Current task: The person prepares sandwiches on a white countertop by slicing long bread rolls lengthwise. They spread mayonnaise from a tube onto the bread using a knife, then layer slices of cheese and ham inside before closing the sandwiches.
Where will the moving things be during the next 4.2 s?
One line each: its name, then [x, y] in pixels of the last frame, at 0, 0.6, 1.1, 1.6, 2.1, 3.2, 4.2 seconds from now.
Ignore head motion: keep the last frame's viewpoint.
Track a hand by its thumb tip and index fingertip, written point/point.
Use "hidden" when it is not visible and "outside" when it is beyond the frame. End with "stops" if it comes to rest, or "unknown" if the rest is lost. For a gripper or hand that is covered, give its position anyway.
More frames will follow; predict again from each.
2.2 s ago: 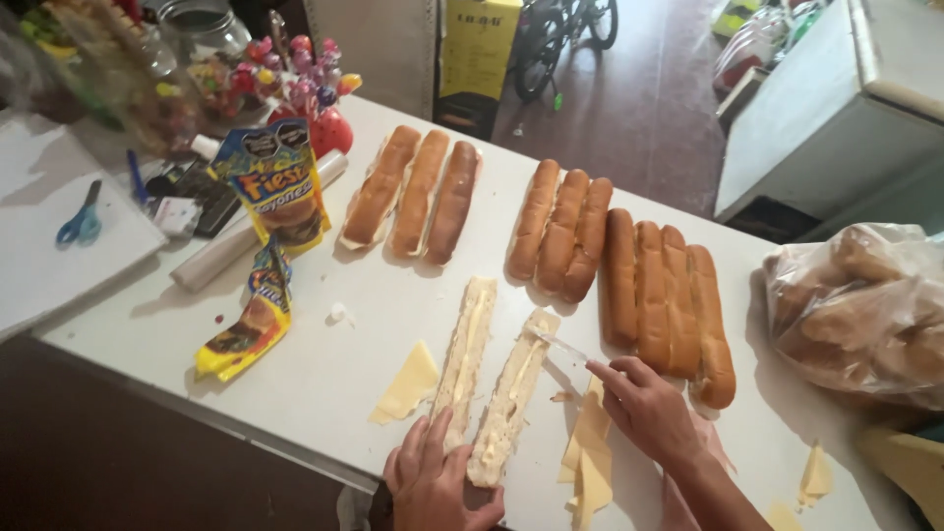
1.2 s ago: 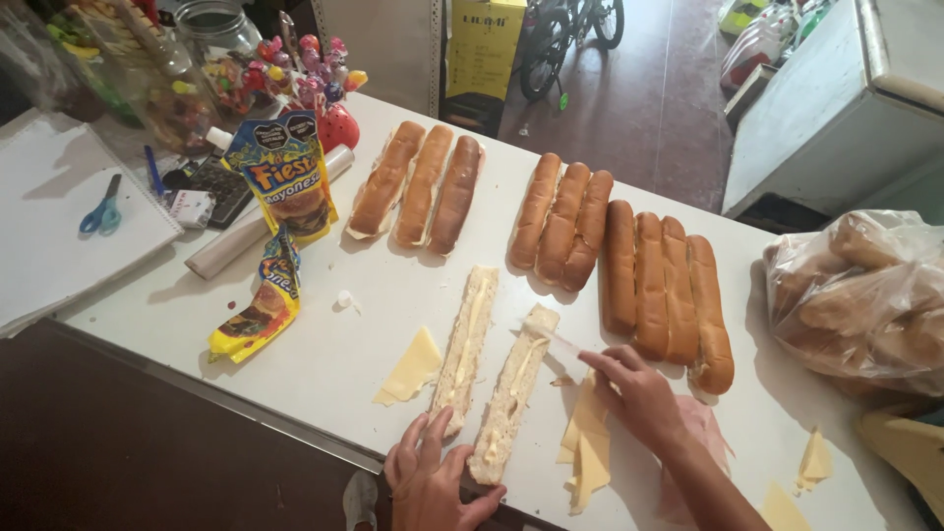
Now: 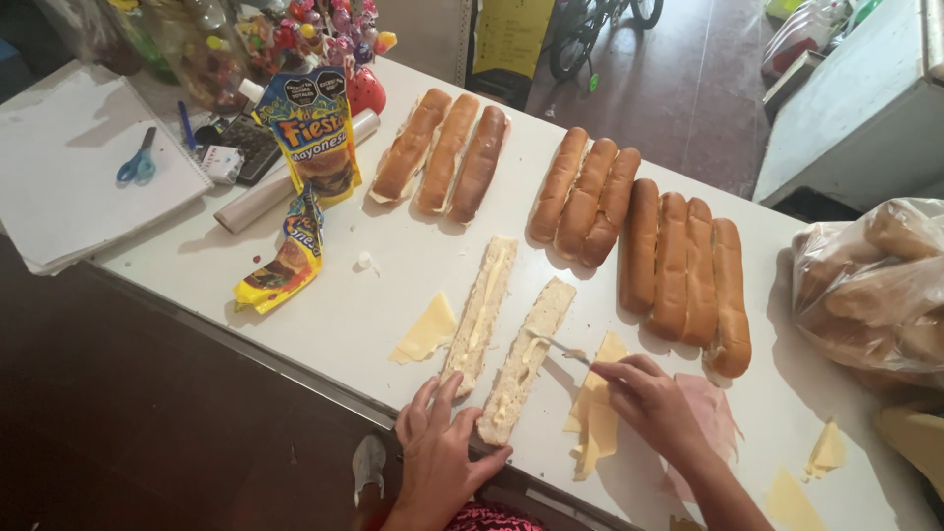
red-handled knife: [580, 357] [582, 357] [582, 352] [562, 398] [555, 432] [569, 392] [577, 327]
left hand: [509, 453]/[481, 420] [508, 452]/[480, 421] [507, 452]/[479, 421] [509, 450]/[481, 418] [513, 447]/[483, 411] [517, 442]/[485, 418] [477, 436]/[423, 395]
right hand: [612, 387]/[594, 368] [605, 390]/[595, 364] [607, 385]/[596, 361] [591, 427]/[578, 413] [583, 458]/[567, 444] [602, 422]/[582, 404] [605, 351]/[588, 332]

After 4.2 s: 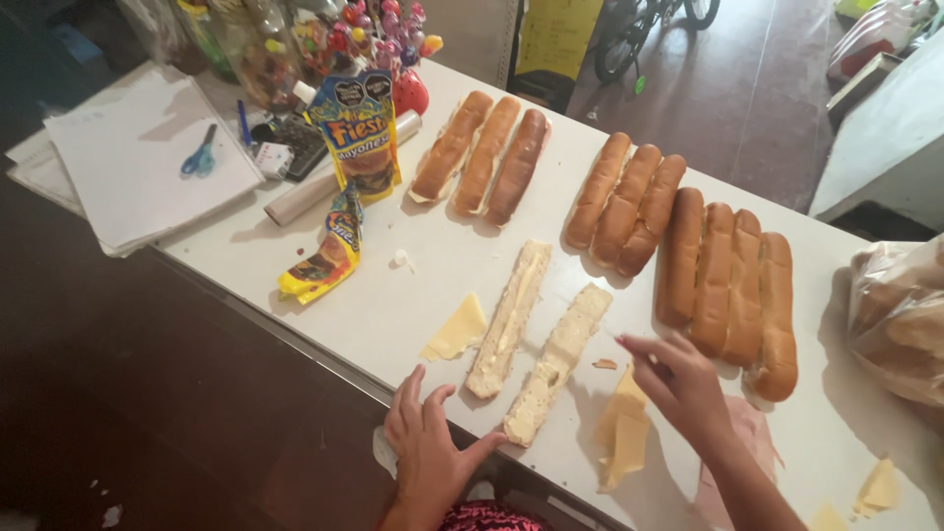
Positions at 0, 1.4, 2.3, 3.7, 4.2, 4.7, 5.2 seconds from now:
red-handled knife: [611, 335] [576, 289] [578, 271] [585, 281] [582, 276] stops
left hand: [504, 435]/[453, 391] [478, 391]/[454, 376] stops
right hand: [638, 361]/[622, 340] [598, 312]/[583, 295] [598, 293]/[583, 274] [609, 297]/[596, 287] [601, 295]/[587, 278] [603, 292]/[589, 282] [596, 302]/[584, 282]

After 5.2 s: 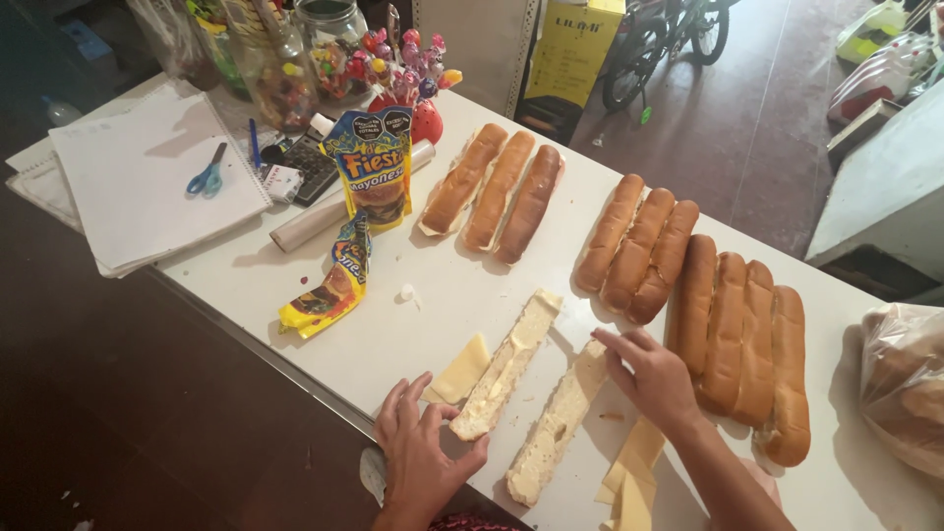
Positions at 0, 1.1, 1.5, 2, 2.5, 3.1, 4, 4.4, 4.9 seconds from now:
red-handled knife: [590, 329] [526, 445] [519, 450] [533, 442] [552, 400] [572, 361] [521, 426] [571, 453] [617, 464]
left hand: [481, 440]/[455, 425] [490, 440]/[461, 418] [492, 444]/[462, 421] [492, 442]/[463, 417] [489, 439]/[462, 417] [485, 437]/[458, 421] [500, 431]/[467, 426] [500, 430]/[470, 429] [518, 455]/[481, 439]
right hand: [610, 354]/[598, 332] [568, 457]/[542, 441] [568, 460]/[543, 450] [589, 452]/[564, 442] [592, 412]/[571, 403] [610, 382]/[587, 365] [550, 433]/[530, 428] [610, 461]/[590, 462] [653, 479]/[643, 447]

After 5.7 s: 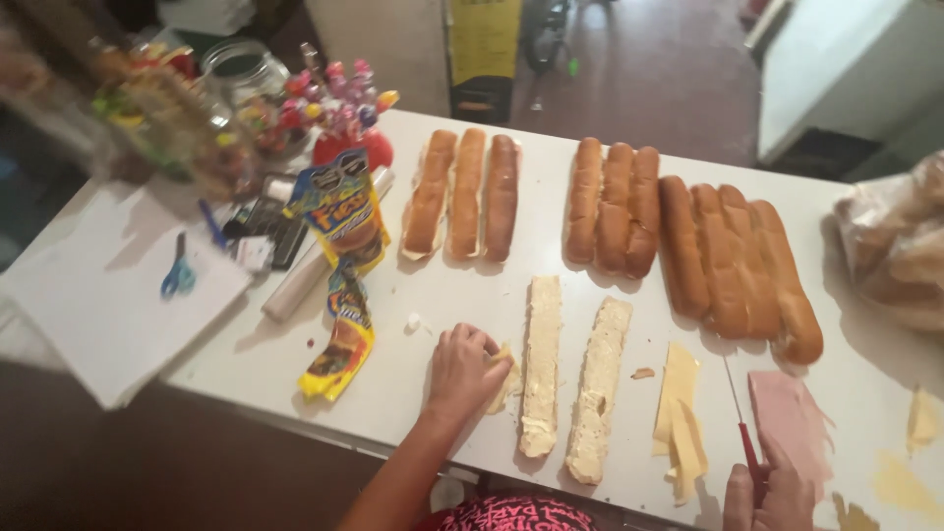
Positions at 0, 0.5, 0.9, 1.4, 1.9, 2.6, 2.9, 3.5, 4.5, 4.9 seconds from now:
red-handled knife: [742, 426] [765, 469] [745, 447] [713, 400] stops
yellow cheese slice: [504, 378] [507, 329] [534, 330] [556, 350] [590, 361] [570, 359] [578, 363] [640, 321] [611, 337] [613, 327]
left hand: [507, 358]/[494, 353] [510, 318]/[501, 307] [534, 314]/[531, 302] [552, 323]/[551, 313] [576, 365]/[584, 361] [563, 374]/[562, 344] [527, 374]/[536, 368] [490, 348]/[482, 342] [482, 353]/[475, 344] [520, 361]/[516, 347]
right hand: [745, 471]/[765, 429] [749, 508]/[788, 480] [738, 477]/[729, 451] [635, 422]/[653, 387] [601, 372]/[612, 357] [580, 369]/[575, 368] [623, 354]/[615, 348] [657, 326]/[655, 310] [623, 314]/[616, 296] [600, 342]/[601, 306]

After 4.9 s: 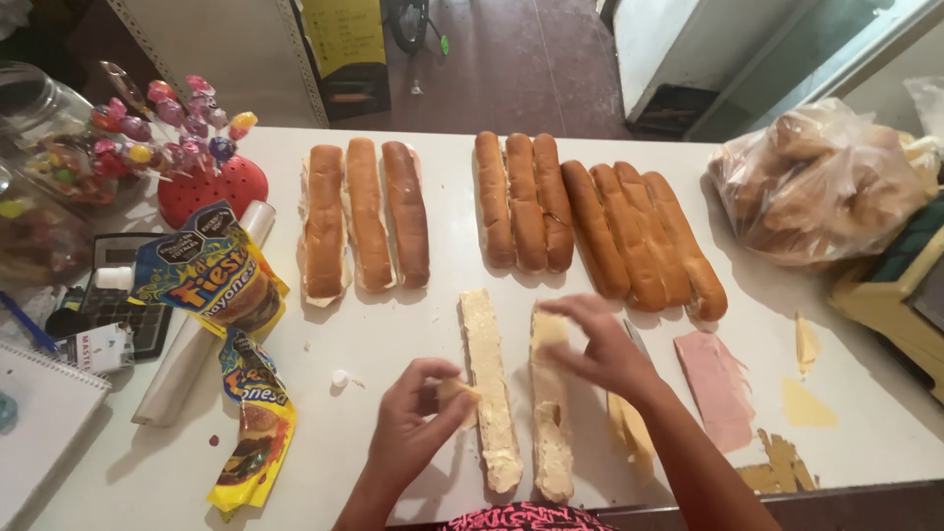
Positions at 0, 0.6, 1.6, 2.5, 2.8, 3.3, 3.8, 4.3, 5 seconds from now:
torn piece of yellow cheese: [460, 398] [545, 374] stops
yellow cheese strip: [636, 432] [636, 432] [636, 432] [652, 411] [664, 430] [664, 439] [544, 419] [415, 426] [410, 430]
torn piece of yellow cheese: hidden hidden hidden hidden hidden hidden [655, 445] [552, 410] [545, 441]
left hand: [471, 400]/[463, 385] [555, 398]/[560, 389] [559, 439]/[584, 405] [611, 433]/[609, 407] [629, 430]/[627, 419] [654, 458]/[650, 440] [502, 415]/[518, 397] [382, 426]/[385, 403] [380, 427]/[384, 407]
right hand: [544, 350]/[537, 312] [558, 347]/[551, 346] [692, 407]/[686, 382] [655, 432]/[656, 411] [665, 439]/[676, 422] [635, 454]/[638, 435] [687, 458]/[686, 457] [593, 411]/[580, 402] [551, 497]/[551, 480]

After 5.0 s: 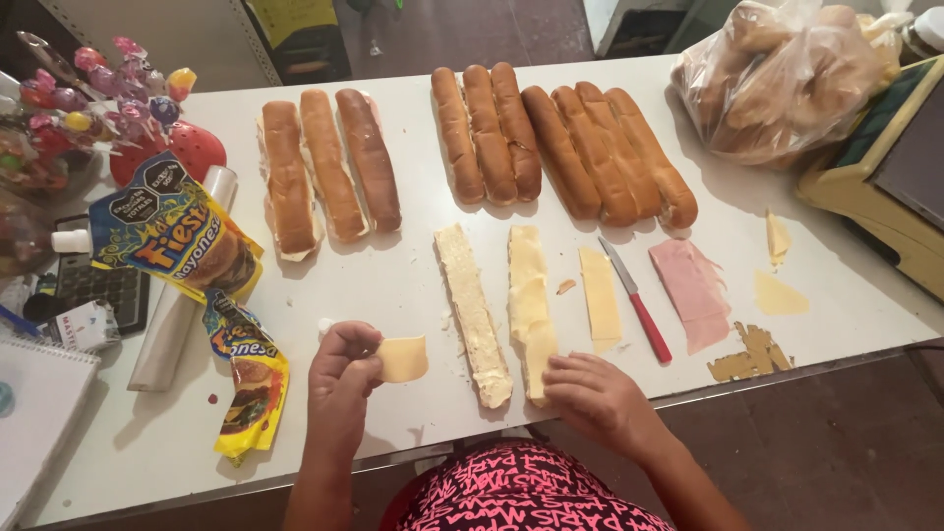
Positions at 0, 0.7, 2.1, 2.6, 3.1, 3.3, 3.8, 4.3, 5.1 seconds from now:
yellow cheese strip: [401, 358] [417, 356] hidden [404, 327] stops
pink ham slice: [692, 292] [692, 292] [688, 291] [692, 277] [715, 274] [712, 267] [565, 308] [542, 304] [532, 276]
left hand: [374, 363]/[374, 343] [392, 332]/[396, 315] [442, 285]/[440, 265] [443, 292]/[439, 275] [473, 295]/[473, 279] [505, 295]/[506, 277] [556, 313]/[556, 298] [535, 306]/[512, 266] [524, 289]/[525, 266]
right hand: [548, 408]/[546, 392] [555, 420]/[549, 399] [662, 252]/[665, 245] [694, 269]/[698, 268] [757, 267]/[752, 262] [734, 260]/[732, 259] [573, 302]/[571, 301] [541, 268]/[542, 269] [526, 230]/[518, 218]

